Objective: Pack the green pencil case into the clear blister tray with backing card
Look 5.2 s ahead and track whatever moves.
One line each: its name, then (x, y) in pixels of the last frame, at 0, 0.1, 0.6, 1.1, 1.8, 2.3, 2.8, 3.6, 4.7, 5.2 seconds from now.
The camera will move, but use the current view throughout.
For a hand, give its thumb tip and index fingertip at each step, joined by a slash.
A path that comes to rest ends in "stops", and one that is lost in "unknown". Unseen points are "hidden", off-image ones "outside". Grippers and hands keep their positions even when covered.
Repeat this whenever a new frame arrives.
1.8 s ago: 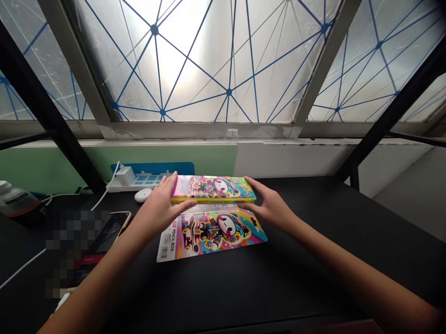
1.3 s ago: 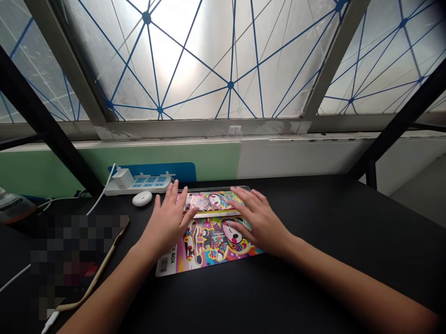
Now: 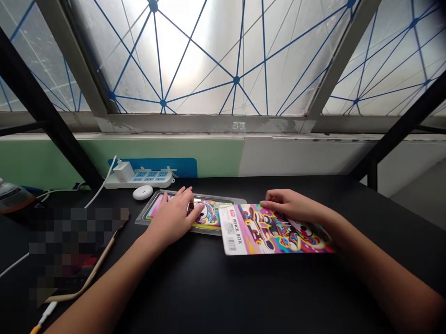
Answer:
green pencil case with cartoon lid: (195, 212) (197, 212) (195, 213) (193, 213) (208, 219) hidden hidden hidden hidden hidden
colorful printed backing card: (277, 230) (281, 224) (289, 222) (287, 220) (282, 226) (236, 223) (221, 216) (228, 217) (224, 218) (223, 218)
clear plastic blister tray: (195, 213) (196, 213) (196, 214) (196, 215) (211, 220) (219, 223) hidden hidden hidden hidden
right hand: (260, 205)/(271, 210) (264, 203)/(276, 210) (256, 205)/(263, 209) (254, 200)/(261, 203) (268, 216)/(261, 205) (224, 212)/(229, 201) (240, 195)/(242, 187) (251, 201)/(252, 197) (248, 207)/(246, 198) (241, 247)/(228, 208)

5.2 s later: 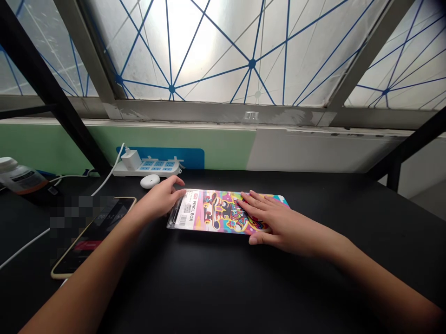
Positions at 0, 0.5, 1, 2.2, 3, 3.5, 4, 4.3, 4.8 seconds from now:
green pencil case with cartoon lid: hidden hidden hidden (222, 203) hidden hidden hidden (215, 206) (202, 198)
colorful printed backing card: (231, 212) (230, 212) (226, 209) (225, 192) (222, 207) (249, 211) (276, 212) (284, 211) (306, 200)
clear plastic blister tray: hidden hidden hidden (231, 200) (229, 205) (228, 208) (223, 209) (221, 209) (206, 203)
left hand: (188, 194)/(184, 189) (188, 191)/(188, 190) (204, 194)/(200, 187) (209, 215)/(216, 181) (222, 231)/(218, 190) (218, 226)/(212, 188) unknown
right hand: (249, 241)/(237, 202) (226, 251)/(221, 198) (240, 204)/(249, 189) (250, 220)/(255, 184) (231, 243)/(221, 209) (263, 234)/(253, 212) (255, 238)/(244, 209) (238, 238)/(229, 200) (278, 196)/(253, 187)

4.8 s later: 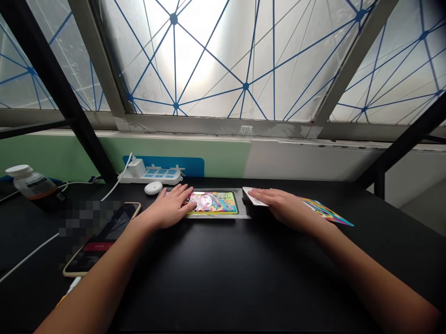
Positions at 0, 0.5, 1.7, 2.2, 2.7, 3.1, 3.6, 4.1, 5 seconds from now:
green pencil case with cartoon lid: (202, 203) (212, 199) (212, 200) (212, 195) (218, 243) (219, 248) (222, 249) (222, 241) (214, 238)
colorful printed backing card: (296, 205) (228, 260) (221, 242) stops
clear plastic blister tray: (206, 204) (216, 200) stops
left hand: (197, 202)/(193, 188) (205, 200)/(205, 190) (201, 198)/(197, 188) (188, 203)/(186, 193) (184, 259)/(180, 224) (184, 259)/(175, 213) (185, 261)/(168, 211) (182, 246)/(181, 231) (184, 256)/(174, 210)
right hand: (272, 201)/(248, 193) (177, 309)/(176, 259) (229, 207)/(232, 191) (246, 205)/(241, 191) (255, 267)/(251, 236) (261, 246)/(257, 231) (266, 216)/(265, 227) (257, 245)/(256, 226) (209, 225)/(212, 225)

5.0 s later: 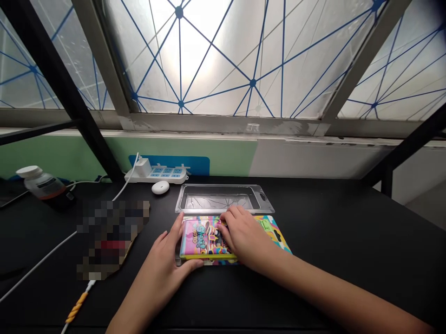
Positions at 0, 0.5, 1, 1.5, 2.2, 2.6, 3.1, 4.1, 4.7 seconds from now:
green pencil case with cartoon lid: (224, 238) (220, 240) (229, 240) (232, 241) (224, 199) (222, 198) (216, 197) (209, 205) (207, 207)
colorful printed backing card: (230, 239) (230, 239) (230, 239) (230, 239) (230, 239) (224, 241) (236, 256) (275, 230) (280, 226)
clear plastic blister tray: (223, 199) (223, 199) (223, 199) (223, 199) (223, 199) (223, 199) (219, 197) (213, 206) (210, 209)
left hand: (196, 255)/(184, 211) (176, 236)/(186, 224) (183, 245)/(183, 221) (202, 251)/(180, 207) (211, 205)/(202, 191) (218, 196)/(211, 184) (219, 200)/(217, 187) (219, 200)/(217, 199) (223, 203)/(217, 203)
right hand: (219, 225)/(221, 225) (238, 263)/(231, 253) (280, 260)/(269, 230) (277, 259)/(279, 221) (250, 211)/(245, 196) (242, 245)/(235, 232) (243, 232)/(249, 229) (270, 209)/(286, 220) (263, 204)/(264, 210)

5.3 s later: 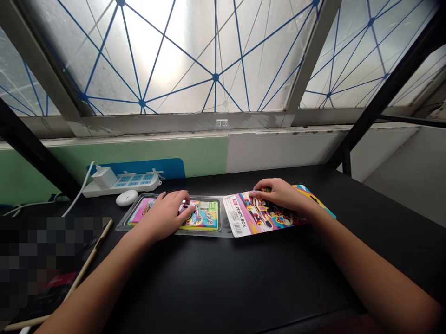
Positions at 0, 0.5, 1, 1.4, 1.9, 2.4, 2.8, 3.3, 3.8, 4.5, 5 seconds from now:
green pencil case with cartoon lid: (178, 214) (196, 224) (210, 219) (200, 219) (202, 209) (203, 200) (205, 192) (199, 210) (202, 211) (209, 209) (208, 205)
colorful printed backing card: (277, 211) (262, 221) (272, 212) (241, 214) (217, 212) (214, 208) (212, 202) (206, 218) (206, 219) (210, 205) (210, 197)
clear plastic blister tray: (181, 216) (198, 224) (212, 220) (202, 220) (205, 210) (207, 201) (210, 194) (202, 210) (204, 213) (210, 209) (209, 204)
left hand: (194, 206)/(190, 206) (211, 205)/(210, 202) (161, 176)/(172, 183) (153, 176)/(172, 182) (190, 201)/(188, 201) (191, 200)/(186, 183) (191, 199)/(186, 198) (205, 226)/(197, 206) (198, 226)/(200, 197) (214, 231)/(209, 191) (204, 210)/(198, 186)
right hand: (251, 193)/(255, 196) (236, 199)/(242, 206) (248, 200)/(252, 201) (213, 204)/(218, 198) (210, 195)/(212, 190) (231, 199)/(235, 190) (236, 198)/(245, 197) (239, 221)/(219, 207) (226, 227)/(216, 200) (226, 204)/(229, 193) (229, 203)/(224, 190)

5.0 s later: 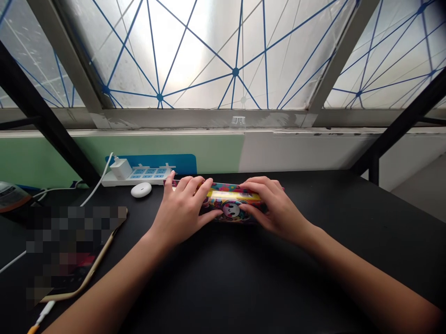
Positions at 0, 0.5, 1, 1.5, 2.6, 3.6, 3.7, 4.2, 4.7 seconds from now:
green pencil case with cartoon lid: (223, 204) hidden hidden hidden (209, 210) (191, 204) (191, 204) (190, 197) (202, 200)
colorful printed backing card: (223, 196) (215, 209) (217, 210) (243, 209) (272, 210) (285, 209) (289, 208) (276, 217) (212, 248)
clear plastic blister tray: (224, 203) hidden hidden hidden (212, 212) (196, 204) (196, 204) (194, 198) (205, 200)
left hand: (219, 208)/(214, 184) (216, 225)/(214, 213) (225, 233)/(213, 193) (222, 228)/(213, 191) (213, 209)/(208, 192) (189, 200)/(184, 186) (189, 199)/(183, 185) (189, 194)/(181, 183) (199, 197)/(189, 182)
right hand: (245, 204)/(241, 190) (233, 224)/(223, 210) (230, 240)/(216, 208) (247, 232)/(238, 203) (234, 237)/(221, 205) (249, 221)/(232, 199) (254, 215)/(236, 198) (258, 225)/(222, 209) (172, 303)/(163, 260)

